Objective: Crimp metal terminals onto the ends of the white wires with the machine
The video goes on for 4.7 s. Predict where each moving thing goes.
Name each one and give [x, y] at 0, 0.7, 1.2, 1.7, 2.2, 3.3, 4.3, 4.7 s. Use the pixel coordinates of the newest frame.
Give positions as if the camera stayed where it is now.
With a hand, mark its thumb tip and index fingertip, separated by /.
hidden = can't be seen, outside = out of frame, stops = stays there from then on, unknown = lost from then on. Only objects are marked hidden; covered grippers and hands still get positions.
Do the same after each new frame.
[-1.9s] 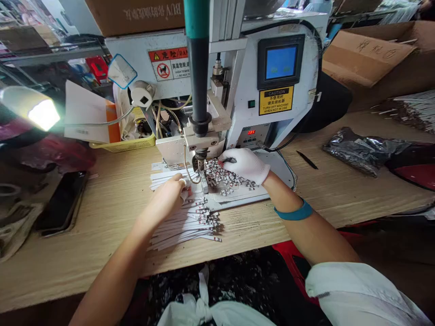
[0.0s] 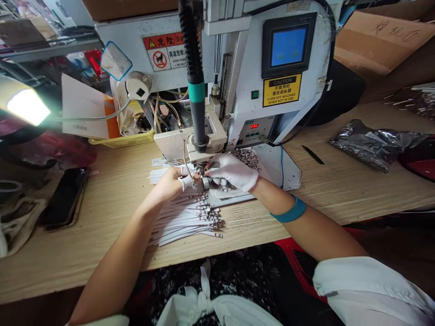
flat white wire: [186, 178] [183, 199] hidden hidden hidden hidden hidden hidden
small metal terminal: [205, 174] [204, 198] hidden hidden hidden hidden hidden hidden
left hand: [201, 179]/[196, 183] [193, 199]/[193, 199] [180, 178]/[187, 179] [185, 178]/[191, 181] [197, 179]/[192, 185] [199, 180]/[197, 182] [185, 181]/[187, 182] [183, 181]/[190, 185]
right hand: [205, 174]/[207, 168] [216, 182]/[214, 184] [217, 170]/[213, 169] [210, 168]/[210, 168] [207, 175]/[206, 169] [205, 175]/[204, 169] [218, 161]/[217, 161] [217, 161]/[215, 162]

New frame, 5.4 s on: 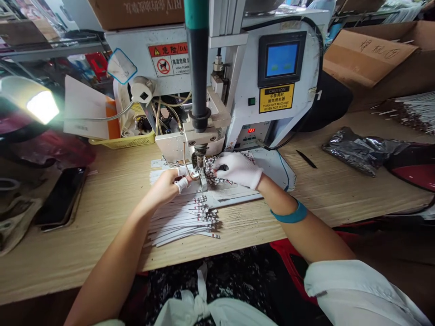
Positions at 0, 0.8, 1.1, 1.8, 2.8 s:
flat white wire: [182, 178] [183, 179] [184, 179] [185, 180] [161, 175]
small metal terminal: [213, 173] [202, 175] [203, 175] [203, 175] [173, 158]
left hand: [194, 179]/[192, 183] [197, 179]/[195, 181] [197, 181]/[194, 184] [196, 182]/[193, 183] [170, 168]/[173, 172]
right hand: [217, 171]/[214, 173] [203, 175]/[204, 171] [204, 175]/[204, 171] [203, 175]/[204, 172] [167, 207]/[171, 196]

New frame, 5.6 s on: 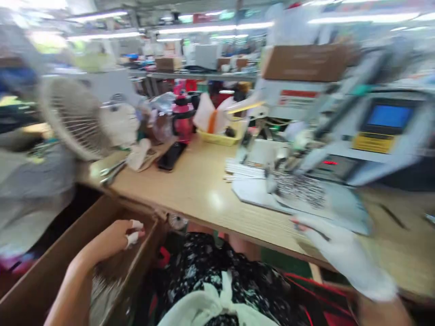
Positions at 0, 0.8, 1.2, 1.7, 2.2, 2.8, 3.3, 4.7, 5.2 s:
bunch of bare white wires: [243, 170] [236, 169] [253, 203] [252, 212] [251, 218] [234, 179] [228, 182] [243, 199] [208, 184]

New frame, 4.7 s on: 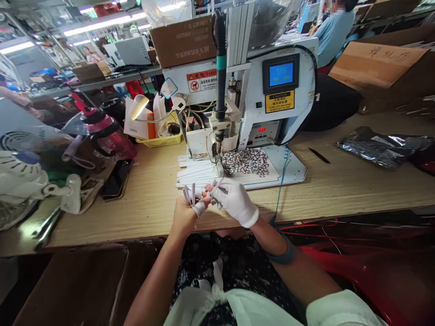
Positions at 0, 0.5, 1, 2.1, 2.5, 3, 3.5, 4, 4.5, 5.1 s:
bunch of bare white wires: [203, 193] [161, 196] [189, 179] [175, 198] [203, 205] [198, 192] [185, 174] [196, 169] [196, 163] [195, 163]
left hand: [212, 199]/[210, 201] [166, 186]/[168, 192] [196, 176]/[195, 176] [180, 204]/[183, 208] [206, 209]/[209, 213] [200, 197]/[203, 193] [188, 179]/[184, 177] [206, 178]/[205, 165] [209, 182]/[212, 167] [211, 177]/[211, 173]
right hand: [206, 186]/[206, 194] [231, 180]/[229, 187] [212, 197]/[207, 188] [239, 184]/[233, 187] [219, 198]/[214, 199] [208, 192]/[205, 195] [201, 190]/[195, 188] [256, 169]/[248, 168] [238, 158]/[231, 157] [230, 163]/[225, 160]

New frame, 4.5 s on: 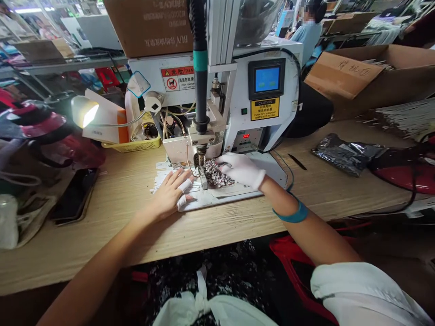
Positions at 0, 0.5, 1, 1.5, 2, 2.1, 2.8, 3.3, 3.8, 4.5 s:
small metal terminal: hidden hidden hidden hidden [213, 173] [211, 172] [204, 174] stops
left hand: [191, 196]/[194, 178] [193, 190]/[194, 184] [196, 190]/[192, 175] [187, 179]/[187, 183] [197, 180]/[192, 186] [198, 181]/[193, 186] [198, 181]/[194, 183] [201, 179]/[193, 183] [202, 178]/[192, 183] [200, 180]/[194, 182]
right hand: [222, 168]/[215, 165] [214, 172]/[209, 169] [214, 177]/[211, 177] [219, 175]/[216, 177] [212, 173]/[214, 174] [210, 174]/[212, 173] [203, 175]/[207, 171] [203, 175]/[206, 171] [202, 175]/[207, 171] [204, 172]/[209, 167]

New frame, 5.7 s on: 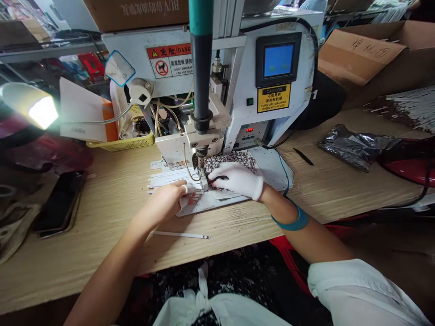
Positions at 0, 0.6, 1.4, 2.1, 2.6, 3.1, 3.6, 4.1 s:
flat white wire: hidden [181, 180] [182, 180] [184, 179] [184, 178] [184, 179] [184, 229] [184, 229]
small metal terminal: hidden [204, 175] [204, 174] [204, 174] [204, 175] [205, 176] [208, 232] [208, 232]
right hand: [215, 182]/[211, 185] [202, 175]/[207, 173] [207, 176]/[207, 171] [205, 177]/[205, 172] [204, 177]/[207, 170] [210, 174]/[210, 170] [220, 184]/[219, 186] [212, 172]/[211, 169]

